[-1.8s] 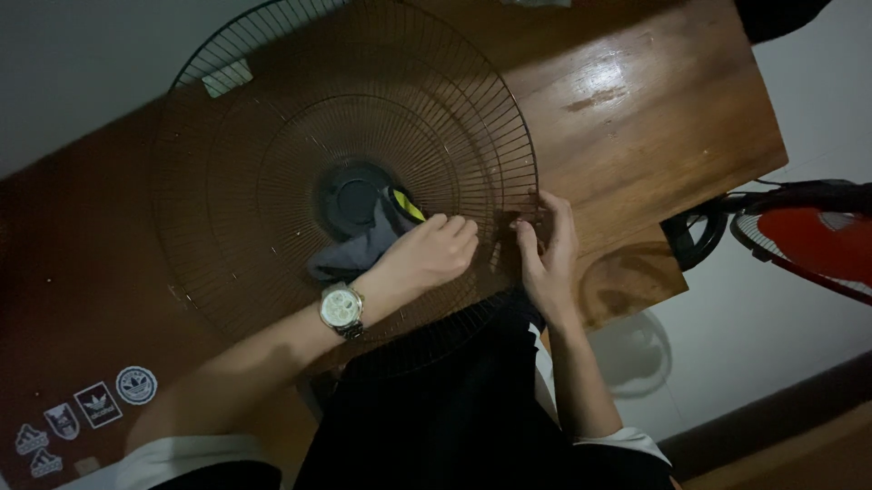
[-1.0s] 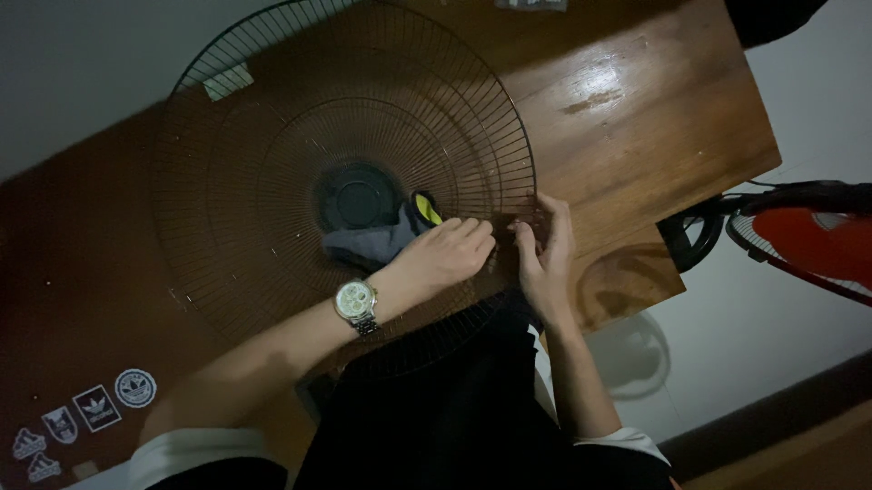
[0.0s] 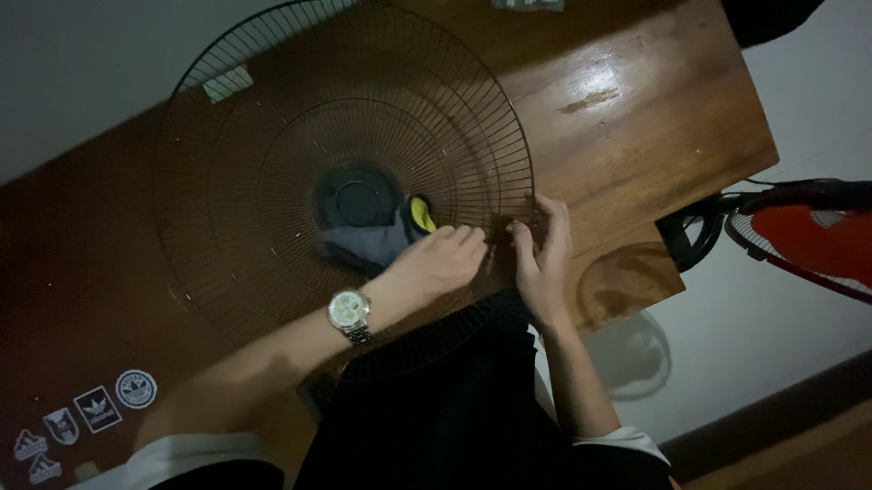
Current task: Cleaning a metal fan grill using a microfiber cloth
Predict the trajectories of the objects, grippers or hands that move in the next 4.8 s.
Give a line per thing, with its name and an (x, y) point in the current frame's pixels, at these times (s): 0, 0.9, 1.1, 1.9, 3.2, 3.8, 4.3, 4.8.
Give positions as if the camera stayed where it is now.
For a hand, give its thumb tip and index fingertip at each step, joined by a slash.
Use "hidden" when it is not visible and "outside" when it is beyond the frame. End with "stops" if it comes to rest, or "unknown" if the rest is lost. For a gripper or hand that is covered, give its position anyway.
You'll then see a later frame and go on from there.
gray and yellow microfiber cloth: (388, 237) (366, 218) (374, 226) (390, 237) (394, 237) (368, 217) (379, 230) (380, 228)
left hand: (477, 247)/(472, 250) (428, 240)/(433, 240) (458, 238)/(441, 250) (479, 280)/(468, 278) (484, 245)/(482, 252) (433, 245)/(431, 252) (468, 252)/(463, 256) (468, 268)/(460, 270)
right hand: (520, 220)/(533, 195) (524, 218)/(535, 194) (521, 214)/(531, 191) (523, 214)/(529, 191) (520, 196)/(525, 168) stops

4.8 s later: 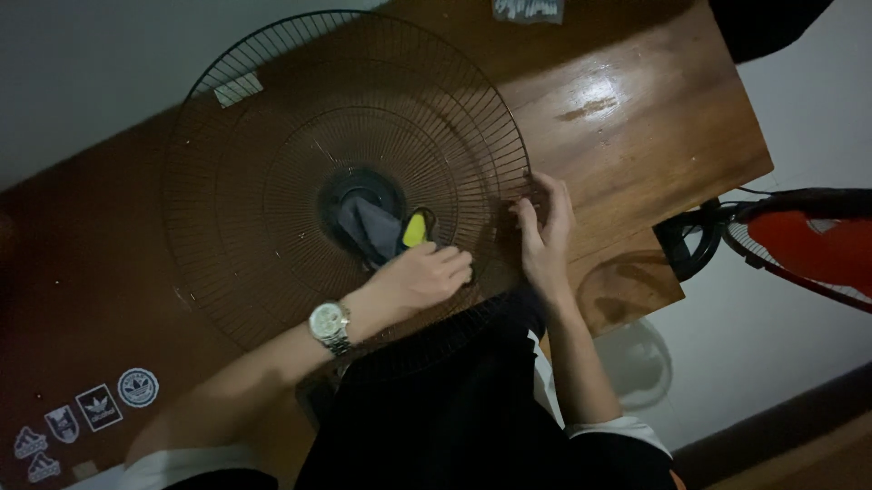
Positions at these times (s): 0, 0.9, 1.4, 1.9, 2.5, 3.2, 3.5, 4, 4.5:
gray and yellow microfiber cloth: (384, 229) (378, 223) (398, 235) (381, 222) (410, 237) (415, 239) (406, 232) (377, 218) (392, 234)
left hand: (471, 268)/(462, 271) (457, 247)/(452, 257) (484, 254)/(480, 254) (456, 242)/(447, 251) (499, 252)/(498, 257) (506, 256)/(505, 257) (485, 252)/(483, 254) (415, 255)/(417, 260) (473, 262)/(465, 271)
right hand: (525, 197)/(530, 173) (525, 174)/(526, 152) stops

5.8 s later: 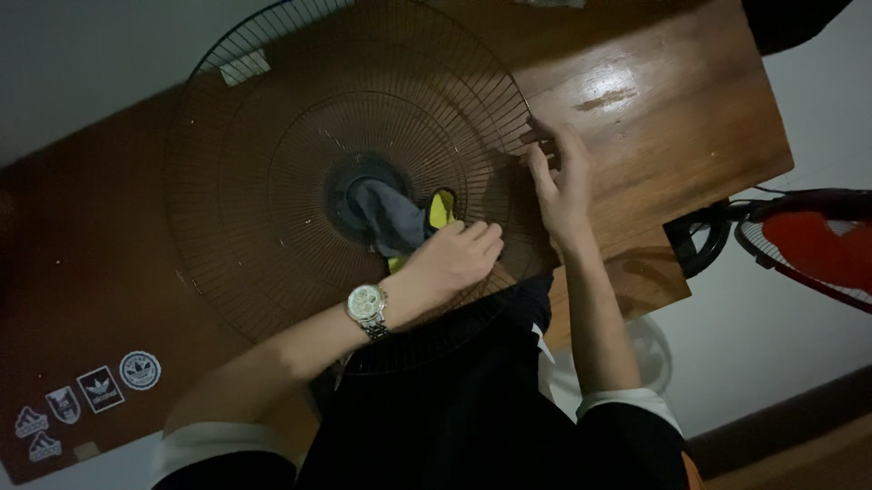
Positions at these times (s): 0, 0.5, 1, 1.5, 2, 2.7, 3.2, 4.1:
gray and yellow microfiber cloth: (406, 220) (385, 204) (393, 210) (407, 222) (387, 204) (390, 204) (393, 210) (393, 236)
left hand: (494, 242)/(490, 245) (442, 238)/(441, 246) (467, 239)/(462, 250) (493, 248)/(489, 252) (448, 241)/(446, 250) (462, 224)/(443, 241) (461, 259)/(450, 264) (398, 308)/(406, 305)
right hand: (531, 141)/(531, 115) (533, 139)/(530, 116) (536, 136)/(529, 116) (524, 132)/(524, 107) (521, 131)/(523, 102) (542, 163)/(548, 127) (541, 202)/(546, 173) (540, 203)/(541, 176)

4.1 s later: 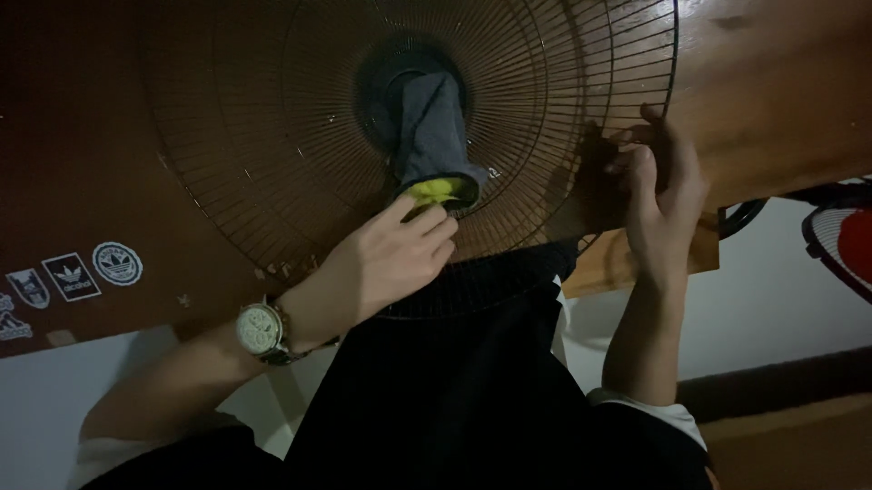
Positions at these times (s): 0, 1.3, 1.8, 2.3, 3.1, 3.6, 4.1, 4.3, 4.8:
gray and yellow microfiber cloth: (435, 152) (439, 147) (439, 165) (446, 187) (445, 185) stops
left hand: (427, 242)/(438, 241) (462, 213)/(476, 219) (456, 259)/(482, 253) (482, 278)/(482, 286) (493, 282)/(488, 284) (496, 272)/(489, 276) (510, 280)/(495, 287) (506, 280)/(501, 286) (485, 267)/(492, 271)

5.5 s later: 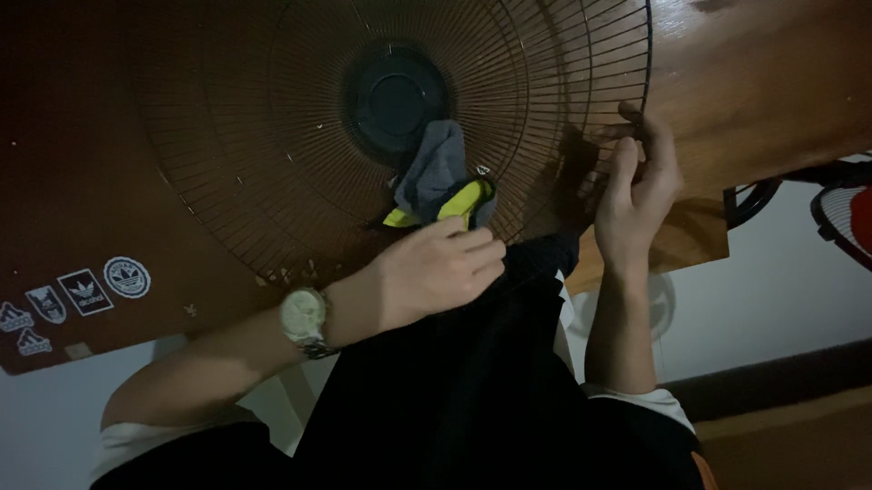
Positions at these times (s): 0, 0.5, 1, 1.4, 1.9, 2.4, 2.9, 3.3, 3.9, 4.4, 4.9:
left hand: (494, 261)/(487, 267) (506, 269)/(495, 284) (513, 257)/(499, 256) (518, 262)/(507, 267) (520, 245)/(513, 247) (527, 259)/(514, 264) (527, 240)/(518, 242) (533, 255)/(529, 259) (535, 228)/(525, 234) (550, 255)/(560, 253) (539, 223)/(534, 230)

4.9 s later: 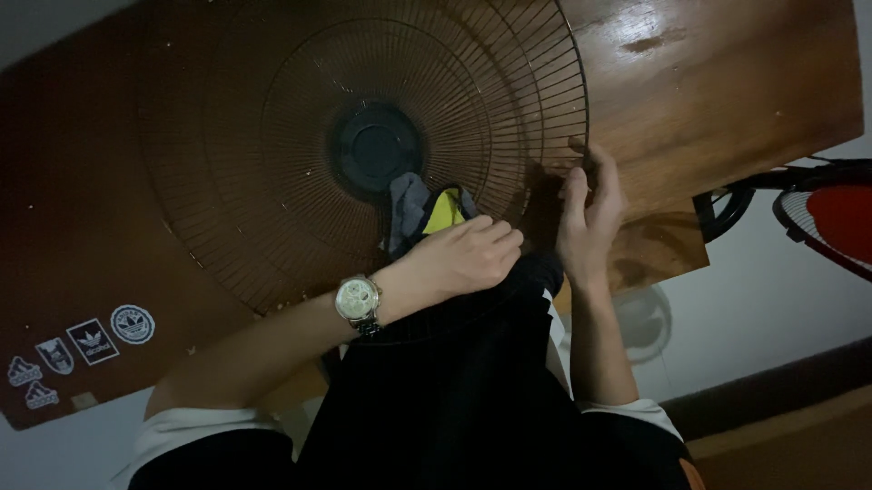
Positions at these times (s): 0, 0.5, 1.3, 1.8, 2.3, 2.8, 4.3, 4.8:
gray and yellow microfiber cloth: (426, 215) (428, 215) (428, 213) (432, 217) (430, 211) (435, 213) (430, 221) (407, 270)
round black metal fan grill: (376, 148) (376, 148) (378, 150) (377, 150) (376, 151) (375, 153) (360, 159) (320, 175)
left hand: (511, 243)/(508, 249) (517, 246)/(528, 242) (512, 229)/(521, 235) (540, 253)/(532, 258) (514, 217)/(526, 218) (546, 232)/(554, 223) (532, 278)/(519, 269) (421, 276)/(436, 261)
right hand: (585, 167)/(582, 142) (583, 169)/(579, 143) (583, 170)/(579, 142) (584, 171)/(576, 144) (589, 168)/(571, 147) (611, 168)/(578, 140) (605, 165)/(580, 146) (614, 183)/(624, 156)

